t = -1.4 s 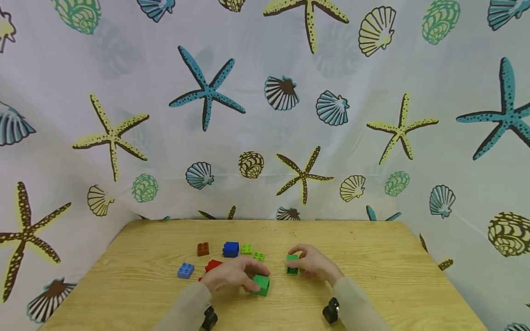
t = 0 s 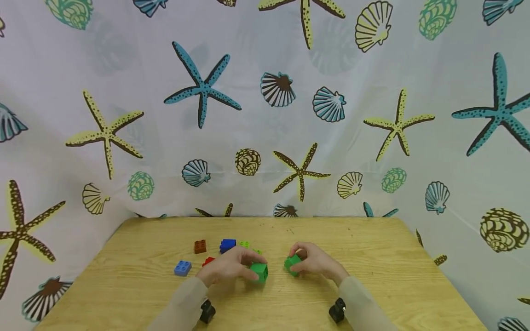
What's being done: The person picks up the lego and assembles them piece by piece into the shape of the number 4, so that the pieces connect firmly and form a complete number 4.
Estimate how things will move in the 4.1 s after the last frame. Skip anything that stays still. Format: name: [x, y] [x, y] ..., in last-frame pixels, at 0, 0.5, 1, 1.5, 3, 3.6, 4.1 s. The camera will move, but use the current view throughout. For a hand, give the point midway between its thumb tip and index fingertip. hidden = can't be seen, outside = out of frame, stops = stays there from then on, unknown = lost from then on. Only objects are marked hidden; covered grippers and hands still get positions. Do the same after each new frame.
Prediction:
green square brick: [259, 272] [259, 261] [262, 252] [265, 251] [272, 259] [274, 259] [276, 257]
green square brick: [292, 265] [284, 267] [277, 268] [275, 270] [272, 273] [272, 274] [275, 271]
left hand: [250, 258] [251, 249] [253, 242] [255, 240] [261, 248] stops
right hand: [274, 253] [269, 255] [261, 257] stops

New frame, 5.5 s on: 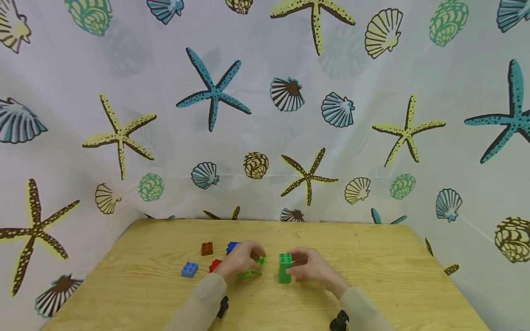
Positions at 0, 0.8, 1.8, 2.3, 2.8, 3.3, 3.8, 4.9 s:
long lime green plate: [258, 264] [262, 263] [265, 250] [277, 251] [281, 256] stops
left hand: [251, 252] [252, 255] [254, 241] [265, 243] [269, 247] stops

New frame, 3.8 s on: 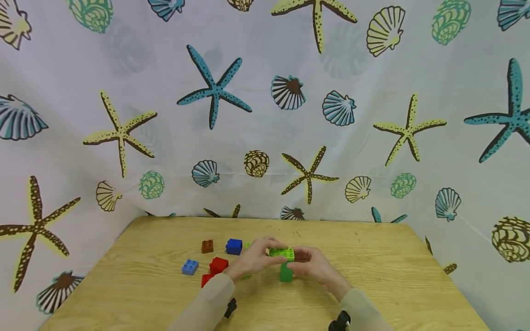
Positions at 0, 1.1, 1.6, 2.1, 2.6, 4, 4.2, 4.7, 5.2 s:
long lime green plate: [245, 272] [245, 272] [245, 272] [245, 272] [243, 267] [247, 269] [246, 269] [247, 261] [246, 248]
left hand: [273, 244] [273, 246] [256, 243] [239, 252] [230, 256] [238, 261] [238, 261] [241, 250] [242, 239]

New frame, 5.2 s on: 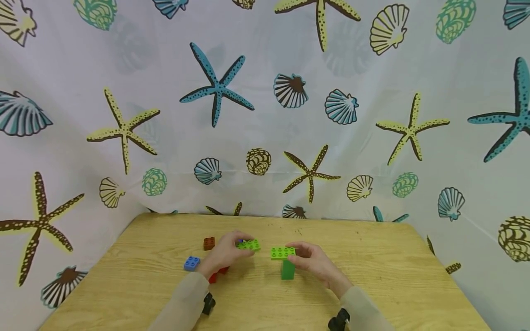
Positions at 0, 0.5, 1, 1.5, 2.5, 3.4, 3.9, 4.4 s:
long lime green plate: [248, 246] [252, 242] [258, 245] [267, 248] [270, 249] stops
left hand: [243, 237] [248, 233] [254, 237] [262, 239] [267, 239] [268, 239] [268, 238] [262, 234]

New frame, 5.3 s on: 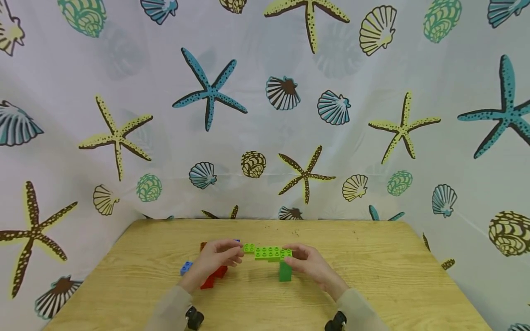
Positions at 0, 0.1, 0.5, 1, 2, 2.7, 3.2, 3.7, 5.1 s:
flat red square plate: [208, 282] [208, 282] [208, 282] [208, 282] [206, 286] [216, 274] [231, 259] [250, 259] [260, 262]
left hand: [231, 238] [228, 241] [216, 250] [203, 265] [204, 274] [212, 264] [228, 250] [244, 248] [251, 238]

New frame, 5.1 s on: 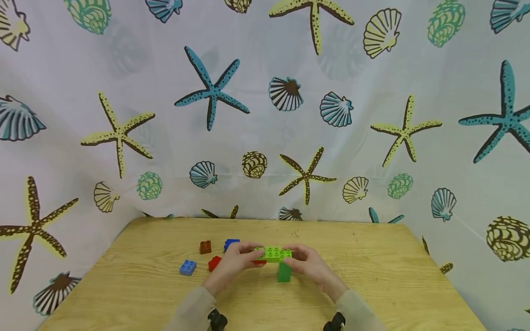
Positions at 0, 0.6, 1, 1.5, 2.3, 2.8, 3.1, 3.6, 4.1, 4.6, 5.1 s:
left hand: [251, 238] [251, 240] [250, 239] [248, 236] [239, 237] [239, 241] [240, 244] [240, 246] [242, 240] [242, 233] [242, 230]

